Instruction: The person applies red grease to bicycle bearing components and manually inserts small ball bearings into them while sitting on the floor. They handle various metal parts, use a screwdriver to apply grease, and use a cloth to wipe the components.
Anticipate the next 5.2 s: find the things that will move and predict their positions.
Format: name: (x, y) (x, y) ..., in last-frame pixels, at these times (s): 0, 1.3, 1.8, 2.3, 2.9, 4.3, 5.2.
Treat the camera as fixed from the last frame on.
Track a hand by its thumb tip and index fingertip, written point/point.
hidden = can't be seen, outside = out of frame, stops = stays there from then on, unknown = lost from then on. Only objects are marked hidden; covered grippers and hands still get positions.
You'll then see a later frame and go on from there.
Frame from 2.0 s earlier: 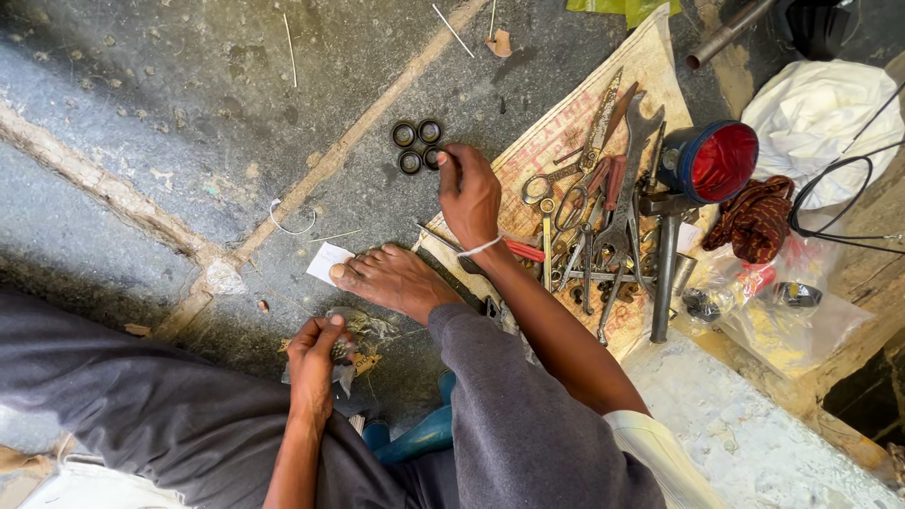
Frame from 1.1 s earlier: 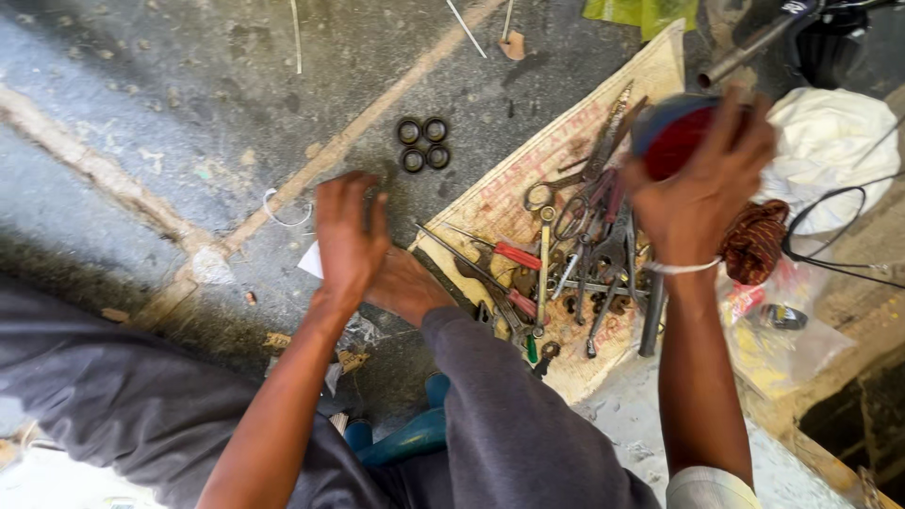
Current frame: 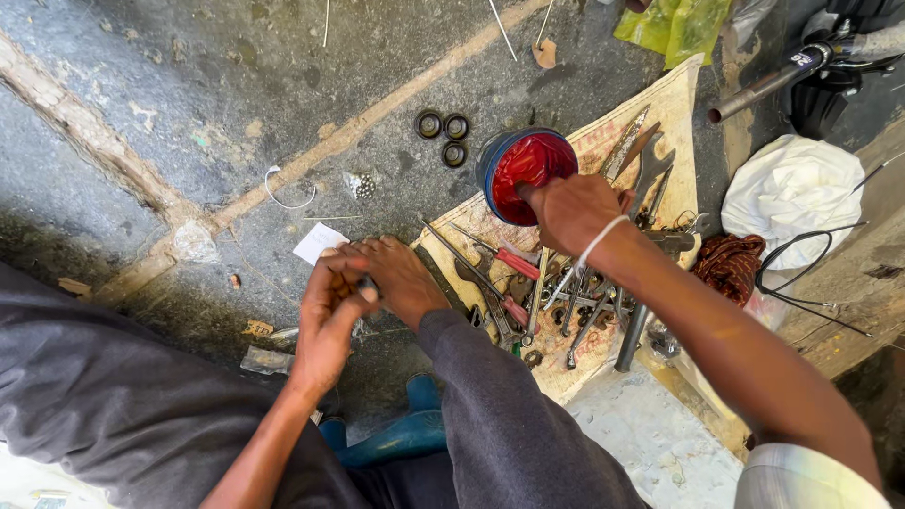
black metal bearing cup: (362, 286) (418, 243) (441, 248) (443, 253) (436, 244) (429, 225) (419, 190)
left hand: (370, 294)/(364, 272) (411, 259)/(409, 223) (431, 267)/(435, 235) (434, 272)/(440, 238) (430, 263)/(433, 230) (422, 248)/(423, 211) (411, 216)/(410, 178)
right hand: (551, 198)/(539, 196) (545, 279)/(512, 238) (491, 327)/(465, 268) (486, 300)/(456, 251) (464, 322)/(442, 247) (482, 332)/(443, 257) (442, 282)/(430, 203)

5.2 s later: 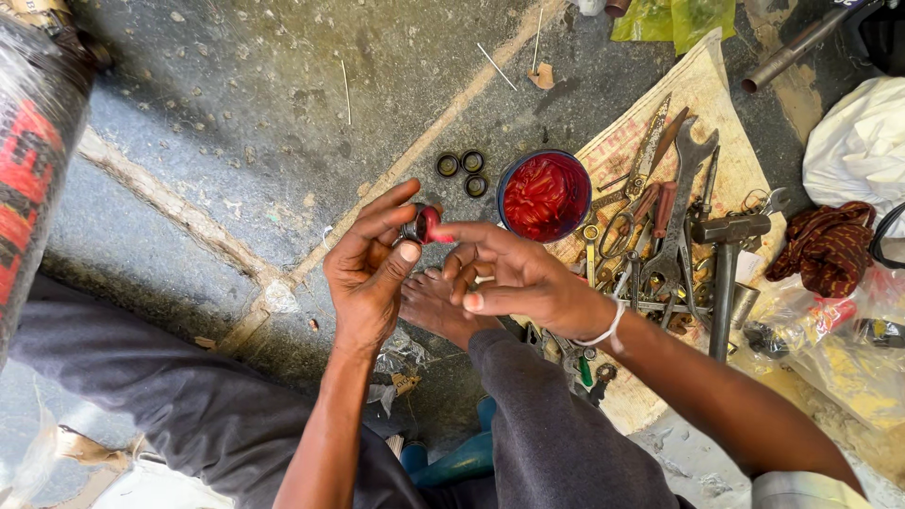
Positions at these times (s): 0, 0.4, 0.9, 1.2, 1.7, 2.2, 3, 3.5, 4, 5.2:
black metal bearing cup: (424, 223) (417, 221) (425, 222) (427, 230) (385, 212) (396, 206) (410, 198) stops
black metal bearing cup: (475, 185) (475, 185) (475, 185) (475, 185) (475, 185) (475, 185) (475, 185) (473, 180) (436, 200) (444, 230)
left hand: (414, 247)/(406, 214) (405, 239)/(401, 208) (420, 247)/(409, 216) (425, 255)/(412, 221) (393, 235)/(357, 208) (448, 210)/(445, 178) (476, 213)/(472, 179) (463, 202)/(481, 166) (417, 200)/(418, 194) (436, 248)/(428, 210)
right hand: (458, 303)/(431, 233) (484, 262)/(440, 229) (480, 312)/(444, 227) (479, 282)/(445, 240) (487, 303)/(451, 244) (560, 276)/(564, 215) (564, 267)/(546, 237) (564, 290)/(544, 230) (491, 319)/(483, 219) (487, 272)/(457, 227)

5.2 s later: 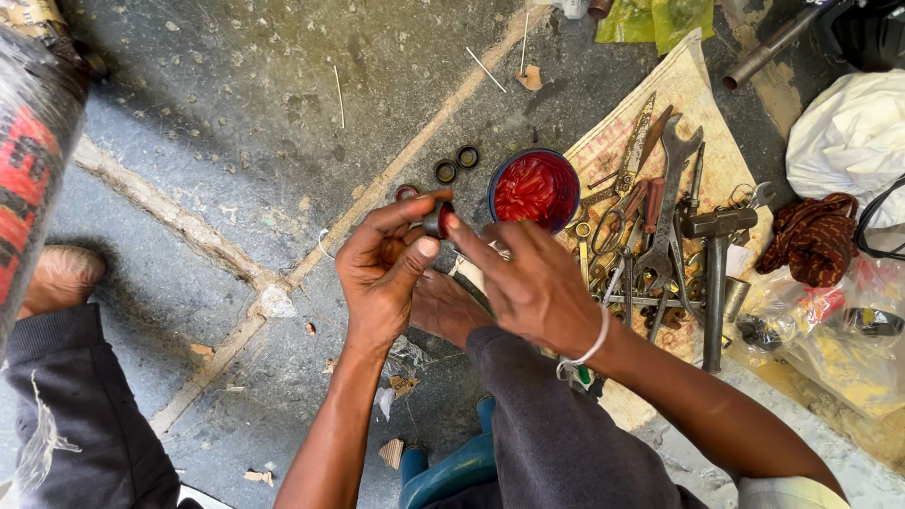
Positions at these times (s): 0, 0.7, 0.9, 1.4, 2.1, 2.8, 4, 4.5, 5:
black metal bearing cup: (440, 219) (444, 226) (419, 210) (433, 217) (438, 232) (424, 251) (437, 232) (436, 234) (427, 216)
left hand: (432, 241)/(423, 202) (438, 251)/(434, 213) (417, 235)/(408, 199) (424, 245)/(418, 207) (426, 246)/(429, 220) (419, 265)/(413, 234) (424, 245)/(426, 207) (424, 243)/(432, 207) (426, 240)/(423, 202)
right hand: (483, 265)/(453, 218) (475, 310)/(454, 226) (487, 276)/(451, 242) (466, 306)/(446, 233) (491, 260)/(447, 230) (569, 219)/(551, 220) (472, 300)/(449, 222) (493, 242)/(443, 225) (475, 264)/(437, 221)

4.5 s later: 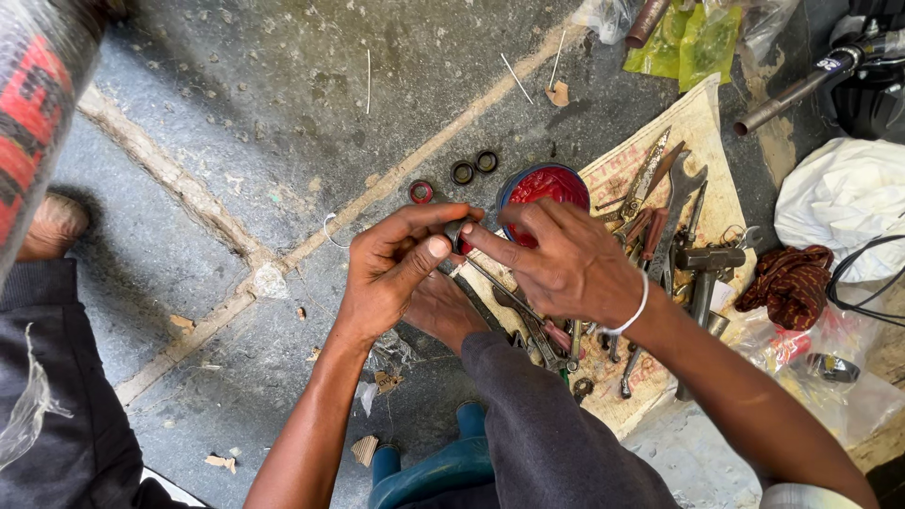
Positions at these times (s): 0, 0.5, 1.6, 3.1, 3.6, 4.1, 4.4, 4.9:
black metal bearing cup: (460, 236) (450, 216) (419, 197) (469, 220) stops
black metal bearing cup: (462, 173) (462, 173) (462, 173) (439, 218) (475, 226) (472, 224) (476, 232) (470, 222)
left hand: (445, 243)/(457, 209) (444, 240)/(447, 202) (416, 215)/(414, 189) (419, 217)/(428, 206) (457, 240)/(467, 201) (461, 241)/(464, 204) (458, 243)/(466, 212) (459, 245)/(460, 211)
right hand: (508, 252)/(466, 228) (485, 271)/(459, 223) (507, 294)/(492, 231) (578, 280)/(538, 236) (512, 311)/(487, 221) (517, 318)/(479, 243) (513, 298)/(488, 231) (496, 303)/(481, 226)

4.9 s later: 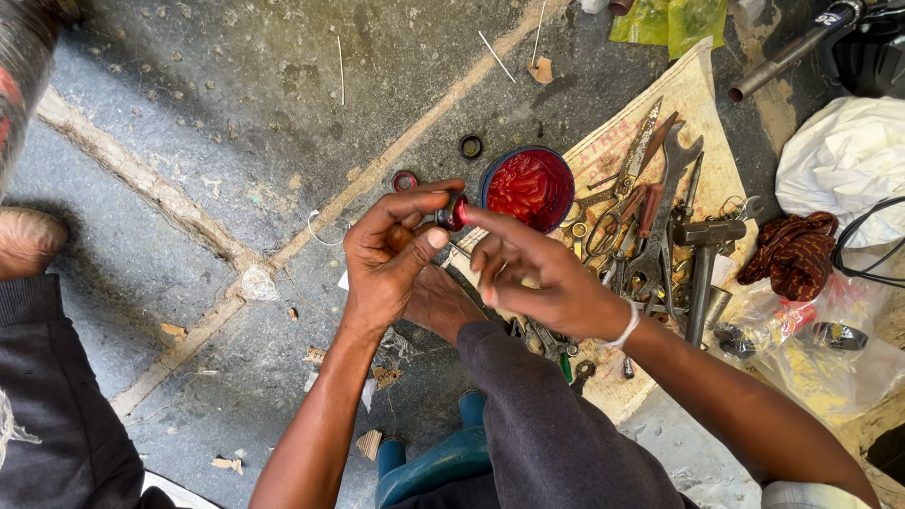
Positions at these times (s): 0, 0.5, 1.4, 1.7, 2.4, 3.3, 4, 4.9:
black metal bearing cup: (452, 212) (451, 217) (452, 223) (415, 168) hidden (437, 158) stops
black metal bearing cup: (471, 147) (471, 147) (471, 147) (471, 147) (456, 135) (464, 214) stops
left hand: (444, 237)/(442, 201) (439, 241)/(437, 218) (439, 253)/(438, 232) (425, 185)/(411, 151) (470, 153)/(483, 124) (448, 225)/(456, 193) (449, 231)/(451, 211) (447, 238)/(449, 205)
right hand: (487, 293)/(465, 216) (486, 279)/(454, 218) (481, 303)/(452, 237) (547, 251)/(538, 195) (570, 224)/(556, 218) (525, 291)/(497, 219) (517, 267)/(477, 222) (495, 289)/(467, 224)

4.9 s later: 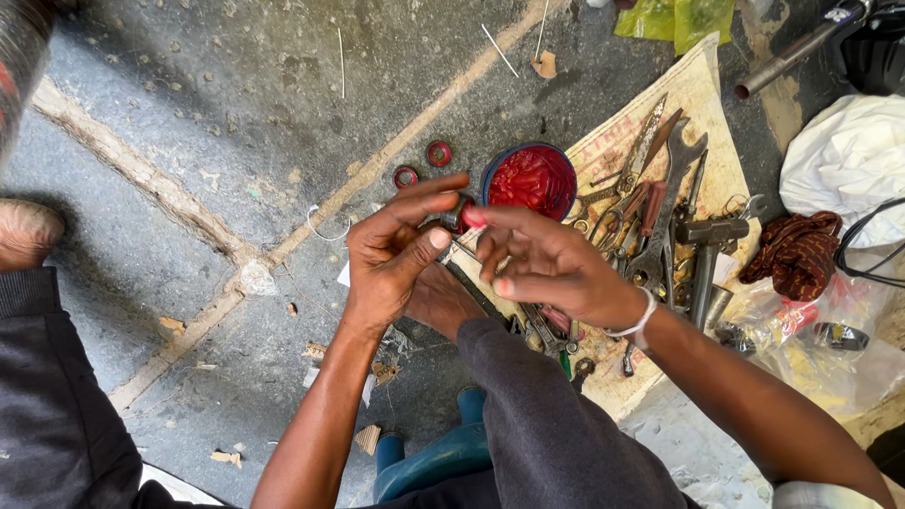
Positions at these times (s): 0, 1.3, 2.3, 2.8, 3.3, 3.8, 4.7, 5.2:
blue tub of red grease: (529, 185) (529, 185) (529, 185) (529, 185) (532, 188) (603, 72) stops
black metal bearing cup: (465, 216) (459, 214) (401, 160) (420, 128) stops
dark red patterned rag: (792, 253) (792, 253) (792, 253) (792, 253) (792, 253) (786, 247) (776, 235) (807, 238)
left hand: (447, 235)/(451, 202) (439, 230)/(439, 206) (406, 180)/(386, 140) (474, 233)/(531, 147) (497, 232)/(454, 145) (462, 220)/(454, 185) (231, 361)/(220, 342) (428, 281)/(395, 248)
right hand: (496, 287)/(468, 222) (492, 277)/(466, 216) (544, 265)/(543, 201) (539, 293)/(549, 214) (589, 287)/(603, 241) (786, 226)/(817, 232) (786, 216)/(796, 214) (767, 232)/(836, 228)

